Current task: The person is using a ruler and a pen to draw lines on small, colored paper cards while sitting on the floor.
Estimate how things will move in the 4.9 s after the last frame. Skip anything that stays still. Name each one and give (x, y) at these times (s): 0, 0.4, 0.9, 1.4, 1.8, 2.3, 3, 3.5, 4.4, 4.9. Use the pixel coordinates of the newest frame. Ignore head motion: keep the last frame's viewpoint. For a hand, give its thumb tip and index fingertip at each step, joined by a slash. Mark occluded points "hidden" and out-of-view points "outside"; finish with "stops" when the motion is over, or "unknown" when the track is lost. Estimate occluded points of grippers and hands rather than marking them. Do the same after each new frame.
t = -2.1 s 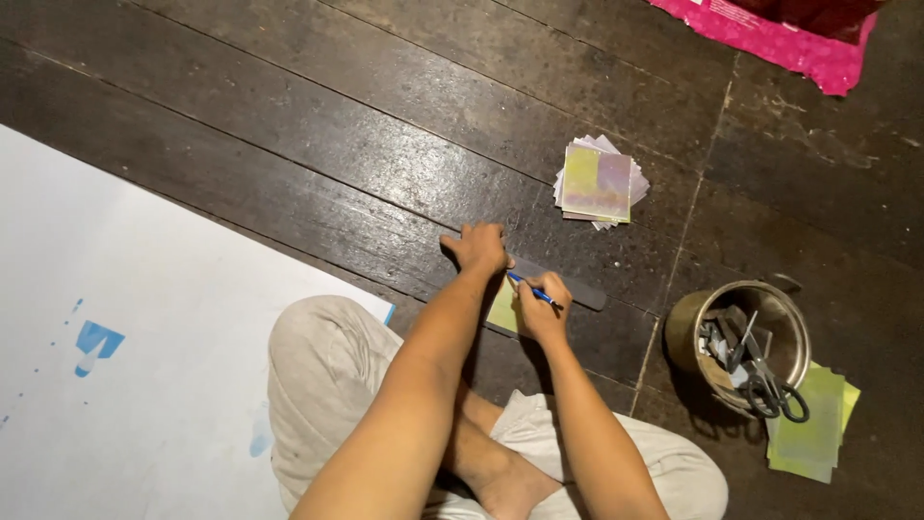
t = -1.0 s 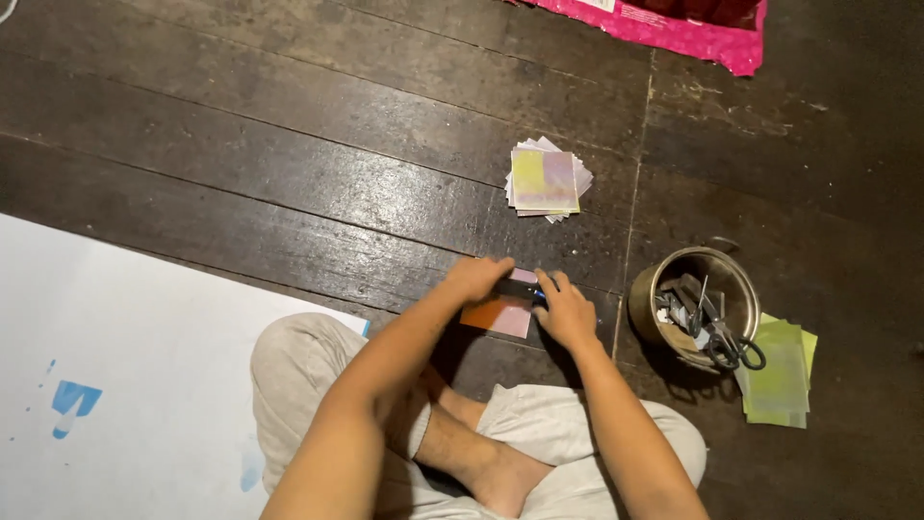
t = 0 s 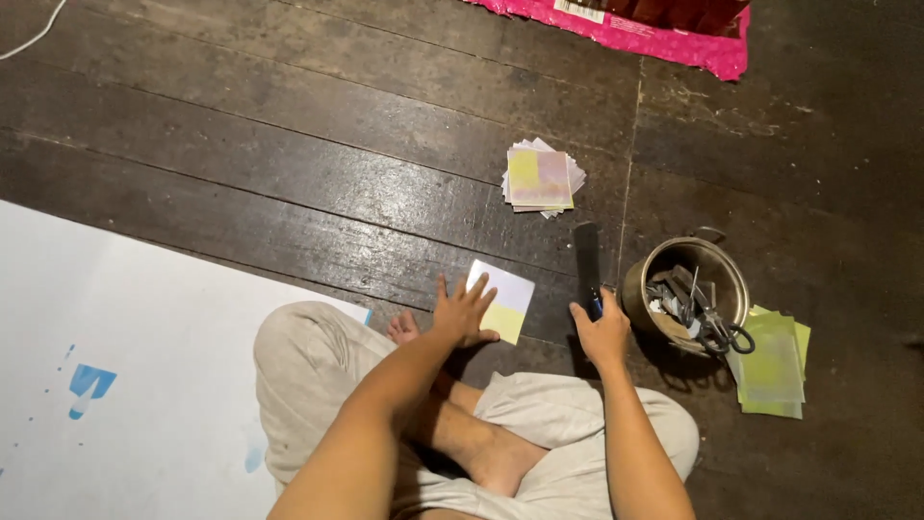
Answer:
blue pen: (596, 306) (578, 295) (540, 287) (547, 283) (547, 283) (549, 246) (502, 276) (569, 292) (540, 285) (569, 331)
metal ruler: (588, 272) (573, 263) (519, 281) (508, 272) (507, 271) (502, 266) (520, 272) (520, 265) (515, 266) (513, 268)
left hand: (499, 337)/(492, 292) (503, 302)/(489, 265) (502, 299)/(470, 250) (502, 303)/(476, 260) (497, 293)/(474, 257) (463, 255)/(465, 248) (461, 253)/(462, 242) (460, 250)/(464, 239) (457, 252)/(461, 242) (474, 270)/(469, 251)
right hand: (576, 306)/(597, 292) (565, 299)/(585, 277) (539, 296)/(537, 275) (524, 283)/(523, 263) (523, 280)/(522, 261) (534, 251)/(533, 258) (485, 272)/(492, 274) (549, 284)/(553, 286) (524, 280)/(529, 281) (562, 307)/(564, 302)

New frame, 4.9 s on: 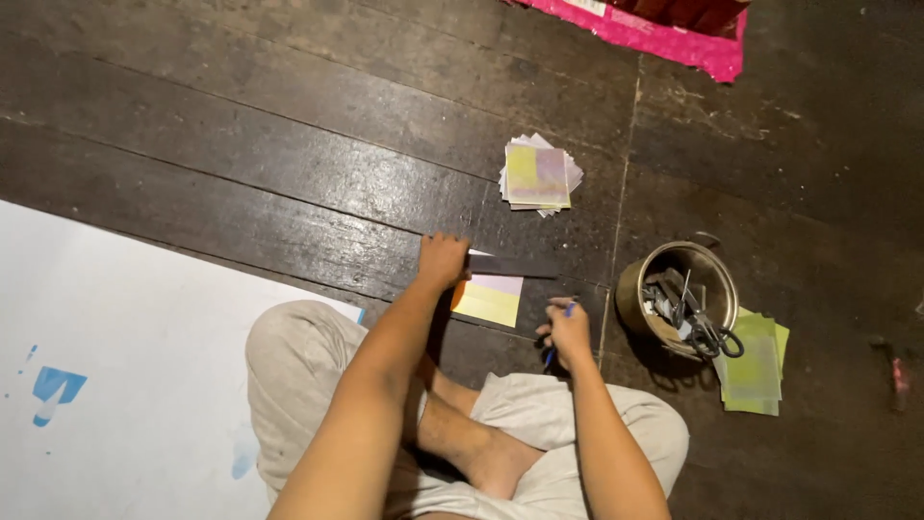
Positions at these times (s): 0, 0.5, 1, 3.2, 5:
blue pen: (559, 332) (530, 323) (546, 335) outside (640, 253)
metal ruler: (504, 266) (455, 230) stops
yellow and lilac card with green back: (488, 293) (498, 287) (516, 291) (762, 414) (762, 414)
left hand: (467, 266)/(463, 247) (479, 283)/(458, 258) (506, 303)/(490, 280) unknown
right hand: (553, 308)/(555, 302) (513, 320)/(533, 302) (531, 314)/(546, 309) outside (605, 249)/(630, 241)

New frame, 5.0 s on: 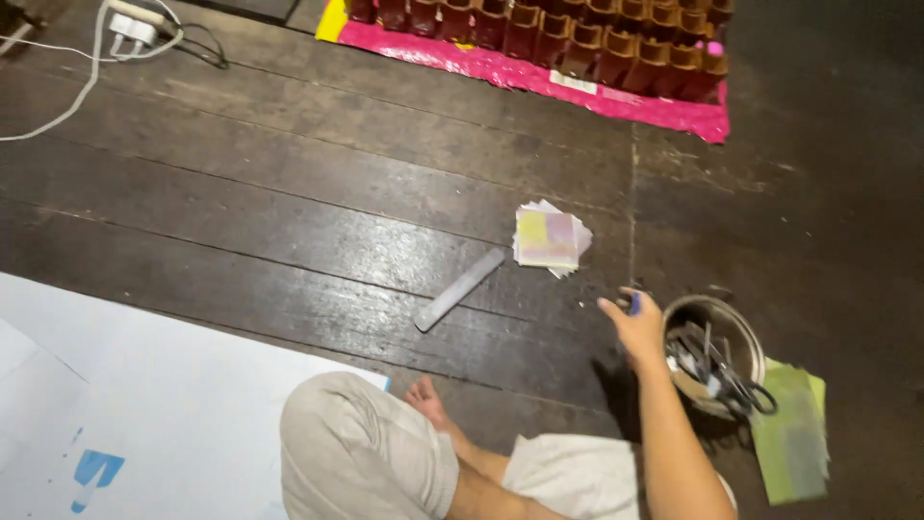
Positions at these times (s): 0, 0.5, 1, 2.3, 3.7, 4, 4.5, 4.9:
blue pen: (635, 303) (585, 273) (611, 300) (531, 398) (530, 394) (531, 395) (525, 374) (522, 362)
metal ruler: (461, 289) (461, 289) (461, 289) (479, 308) (510, 335) stops
yellow, purple and pink card: (547, 238) (550, 253) (589, 263) (501, 354) (500, 361) (501, 361) (497, 357) (496, 351)
right hand: (602, 303)/(625, 293) (552, 277)/(581, 280) (598, 280)/(606, 282) (515, 378)/(534, 378) (512, 380)/(528, 382) (512, 379)/(527, 378) (509, 381)/(529, 368) (509, 371)/(521, 349)

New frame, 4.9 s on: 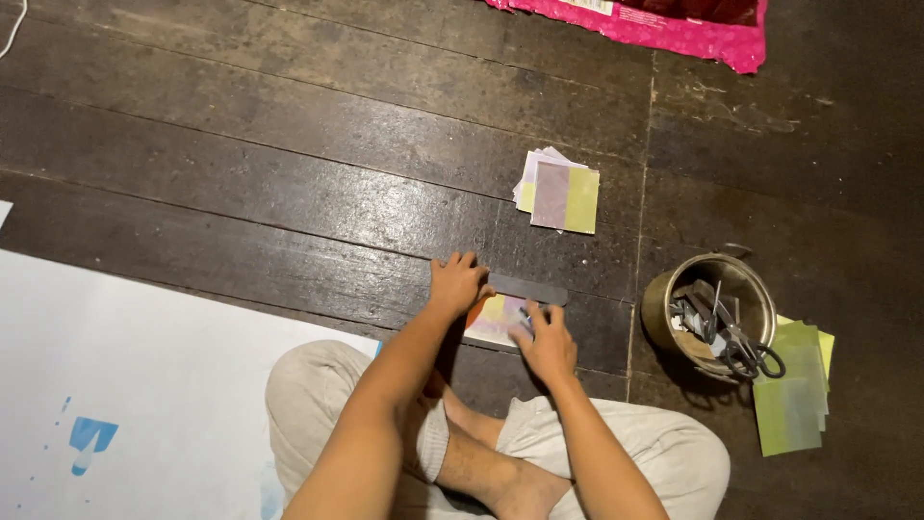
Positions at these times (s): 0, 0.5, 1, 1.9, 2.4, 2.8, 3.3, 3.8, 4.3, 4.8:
blue pen: (528, 321) (557, 324) (559, 291) (582, 327) (513, 305) (605, 330) (577, 338) (614, 339) stops
metal ruler: (515, 286) (510, 288) (516, 292) (518, 293) (519, 292) (518, 293) (515, 320) (576, 295) stops
left hand: (491, 288)/(484, 274) (484, 277)/(480, 268) (486, 280)/(479, 257) (488, 283)/(481, 256) (486, 281)/(478, 257) (488, 287)/(487, 271) (489, 315)/(505, 300) (491, 355)/(498, 290) (510, 343)/(472, 309) (539, 328)/(514, 293)
right hand: (515, 331)/(528, 307) (532, 312)/(533, 294) (534, 285)/(530, 289) (565, 320)/(569, 323) (502, 303)/(507, 306) (596, 325)/(602, 324) (544, 341)/(540, 311) (599, 347)/(614, 328) (591, 344)/(609, 331) (592, 336)/(608, 324)

